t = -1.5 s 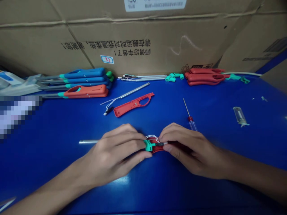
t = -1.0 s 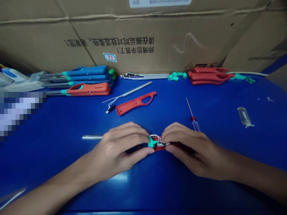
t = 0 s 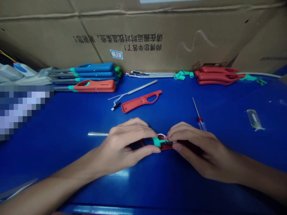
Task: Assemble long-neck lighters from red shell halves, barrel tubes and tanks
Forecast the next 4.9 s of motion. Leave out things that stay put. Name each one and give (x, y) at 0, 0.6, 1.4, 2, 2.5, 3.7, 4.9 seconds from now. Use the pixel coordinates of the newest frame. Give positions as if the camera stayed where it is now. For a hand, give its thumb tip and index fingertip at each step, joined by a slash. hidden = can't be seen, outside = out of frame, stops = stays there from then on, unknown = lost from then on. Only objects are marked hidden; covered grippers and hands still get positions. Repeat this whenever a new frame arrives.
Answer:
left hand: (160, 151)/(163, 139) (161, 149)/(163, 140) (159, 148)/(158, 139) (158, 148)/(155, 140) (158, 147)/(153, 140) (160, 151)/(153, 140) (160, 150)/(159, 138)
right hand: (176, 148)/(166, 145) (177, 148)/(166, 145) (175, 152)/(168, 150) (175, 150)/(168, 150) (175, 150)/(168, 150) (173, 153)/(167, 153) (171, 152)/(167, 152)

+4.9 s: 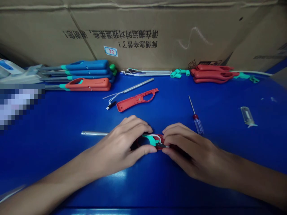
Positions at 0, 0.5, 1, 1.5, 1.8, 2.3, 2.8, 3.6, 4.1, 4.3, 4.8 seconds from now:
left hand: (156, 149)/(155, 137) (154, 148)/(151, 139) (151, 145)/(152, 138) (150, 147)/(159, 140) (149, 147)/(157, 142) (150, 146)/(154, 144) (150, 147)/(154, 144) (153, 151)/(156, 142) (153, 148)/(156, 141) (153, 146)/(156, 140) (153, 146)/(157, 139)

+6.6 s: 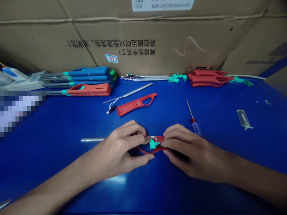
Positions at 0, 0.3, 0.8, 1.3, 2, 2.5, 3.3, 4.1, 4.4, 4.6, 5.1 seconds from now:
small screwdriver with clear and red handle: (193, 119) (193, 119) (193, 119) (193, 119) (193, 119) (193, 119) (191, 140) (179, 147) (179, 147) (178, 137) (171, 136)
left hand: (153, 155)/(151, 146) (152, 155)/(151, 148) (152, 149)/(152, 134) (153, 148)/(151, 151) (153, 148)/(150, 151) (151, 144)/(155, 138) (147, 143)/(152, 142) (148, 142)/(150, 146) (148, 142)/(150, 147) (148, 142)/(150, 148) (151, 144)/(153, 144)
right hand: (168, 152)/(163, 154) (168, 153)/(166, 159) (173, 156)/(168, 163) (170, 154)/(155, 147) (169, 155)/(154, 149) (177, 135)/(176, 130) (196, 143)/(197, 155) (195, 154)/(180, 154) (192, 155)/(178, 157) (187, 142)/(179, 146) (162, 137)/(163, 146)

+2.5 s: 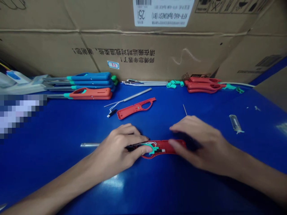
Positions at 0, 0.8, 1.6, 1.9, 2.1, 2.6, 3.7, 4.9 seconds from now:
small screwdriver with clear and red handle: (187, 113) (187, 142) (176, 149) (176, 149) (174, 140) (168, 139) (159, 136) (165, 152)
left hand: (150, 147)/(153, 141) (146, 145)/(150, 145) (147, 144)/(149, 148) (147, 145)/(148, 149) (147, 145)/(148, 150) (149, 147)/(151, 146) (149, 148)/(148, 145) (151, 150)/(147, 151)
right hand: (174, 138)/(173, 133) (191, 146)/(192, 157) (191, 156)/(177, 156) (188, 156)/(175, 159) (183, 145)/(176, 148) (160, 140)/(161, 148) (155, 138)/(151, 138) (160, 156)/(153, 147)

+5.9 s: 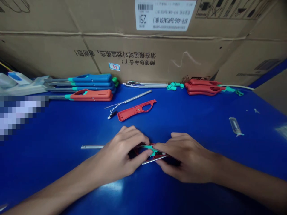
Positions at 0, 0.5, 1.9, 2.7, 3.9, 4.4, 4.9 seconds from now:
red lighter shell half with barrel tube, green trigger and igniter: (155, 152) (155, 152) (152, 151) (147, 151) (147, 150) (149, 167) (148, 167)
small screwdriver with clear and red handle: (166, 156) (169, 153) (172, 151) (176, 133) (175, 128) stops
clear plastic fuel tank: (235, 126) (235, 126) (235, 126) (235, 126) hidden (171, 166) (169, 162)
left hand: (150, 150)/(150, 149) (148, 151)/(150, 150) (145, 152)/(151, 148) (139, 158)/(142, 149) (145, 156)/(143, 150) (141, 164)/(142, 169) (143, 161)/(148, 165)
right hand: (161, 158)/(154, 153) (163, 158)/(160, 153) (163, 156)/(160, 151) (169, 136)/(163, 133) unknown

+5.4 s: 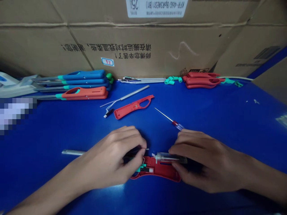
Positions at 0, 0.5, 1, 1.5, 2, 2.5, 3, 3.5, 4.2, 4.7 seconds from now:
clear plastic fuel tank: (170, 158) (168, 163) (167, 162) (164, 164) (162, 160) (161, 159) (161, 159) (161, 161) stops
left hand: (143, 150)/(147, 155) (144, 155)/(148, 161) (144, 156)/(148, 160) (144, 158)/(148, 163) (143, 158)/(149, 164) (142, 159)/(149, 164) (143, 160)/(149, 165) (143, 161)/(149, 168) stops
right hand: (177, 160)/(170, 160) (174, 165)/(168, 162) (177, 166)/(175, 169) (173, 161)/(174, 168) (172, 158)/(172, 163) (171, 158)/(170, 162) (172, 157)/(171, 163) (171, 160)/(171, 166) stops

